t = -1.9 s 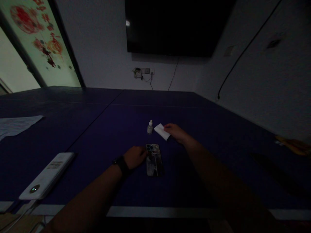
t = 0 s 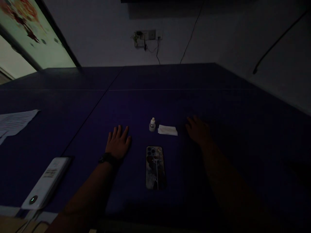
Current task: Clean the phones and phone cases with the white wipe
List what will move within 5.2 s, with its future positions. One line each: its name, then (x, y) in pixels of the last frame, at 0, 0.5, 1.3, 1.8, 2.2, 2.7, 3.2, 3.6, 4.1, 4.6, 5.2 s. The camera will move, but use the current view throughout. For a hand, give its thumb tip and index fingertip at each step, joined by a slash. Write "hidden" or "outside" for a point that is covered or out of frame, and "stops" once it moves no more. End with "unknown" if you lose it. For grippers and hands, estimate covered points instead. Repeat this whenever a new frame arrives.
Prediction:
phone in patterned case: (155, 167) (155, 167) (155, 167) (155, 167) (155, 167) (155, 167) (155, 167) (155, 167) (156, 169) (153, 168) (158, 175)
left hand: (129, 138)/(127, 128) (133, 127)/(132, 118) (118, 116)/(123, 125) (105, 110)/(114, 119) (104, 109)/(109, 126) (98, 111)/(110, 125) (119, 115)/(120, 130) (143, 138)/(141, 137) (152, 152)/(152, 147) (150, 147)/(148, 142) (157, 157)/(158, 152)
right hand: (186, 125)/(188, 119) (184, 124)/(188, 117) (185, 123)/(188, 118) (186, 123)/(188, 119) (188, 122)/(188, 120) (188, 123)/(188, 120) (191, 121)/(190, 117) (157, 168)/(159, 143) (154, 200)/(154, 154) (148, 191)/(153, 153) (159, 157)/(159, 158)

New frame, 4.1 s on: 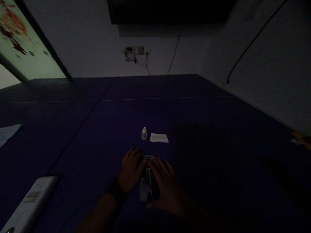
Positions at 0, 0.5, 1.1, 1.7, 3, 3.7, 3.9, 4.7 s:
phone in patterned case: (149, 178) (146, 177) (150, 184) (150, 181) (152, 179) (154, 175) (153, 178) (147, 194)
left hand: (145, 161)/(145, 156) (142, 157)/(140, 151) (149, 165)/(150, 161) (147, 161)/(150, 158) (150, 172)/(156, 161) (152, 176)/(155, 168) (155, 183)/(156, 172) (145, 188)/(147, 187)
right hand: (149, 212)/(147, 163) (142, 203)/(145, 162) (151, 166)/(152, 166) (155, 162)/(154, 158) (156, 167)/(152, 167) (157, 171)/(156, 160) (152, 177)/(153, 160) (150, 191)/(148, 186)

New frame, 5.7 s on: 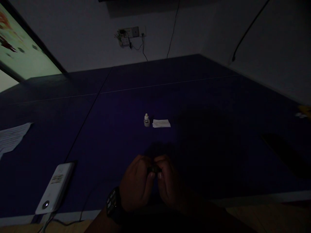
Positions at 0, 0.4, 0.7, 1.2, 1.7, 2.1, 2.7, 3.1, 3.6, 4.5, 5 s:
phone in patterned case: (155, 173) (153, 187) (153, 184) (149, 179) (150, 183) (153, 183) (154, 186) (158, 184) (161, 183) (158, 181) (159, 180)
left hand: (152, 173)/(156, 172) (149, 181)/(155, 187) (149, 170)/(151, 179) (142, 164)/(147, 173) (144, 181)/(149, 182) (149, 183)/(151, 187) (149, 184)/(152, 189) (153, 176)/(152, 182) (158, 169)/(155, 182) (157, 161)/(154, 175) (150, 164)/(152, 166)
right hand: (158, 172)/(152, 170) (157, 190)/(150, 188) (153, 192)/(151, 182) (154, 182)/(147, 174) (155, 185)/(150, 178) (157, 185)/(150, 180) (159, 187)/(151, 183) (147, 191)/(156, 174) (152, 184)/(159, 168) (150, 183)/(156, 166) (152, 185)/(160, 167)

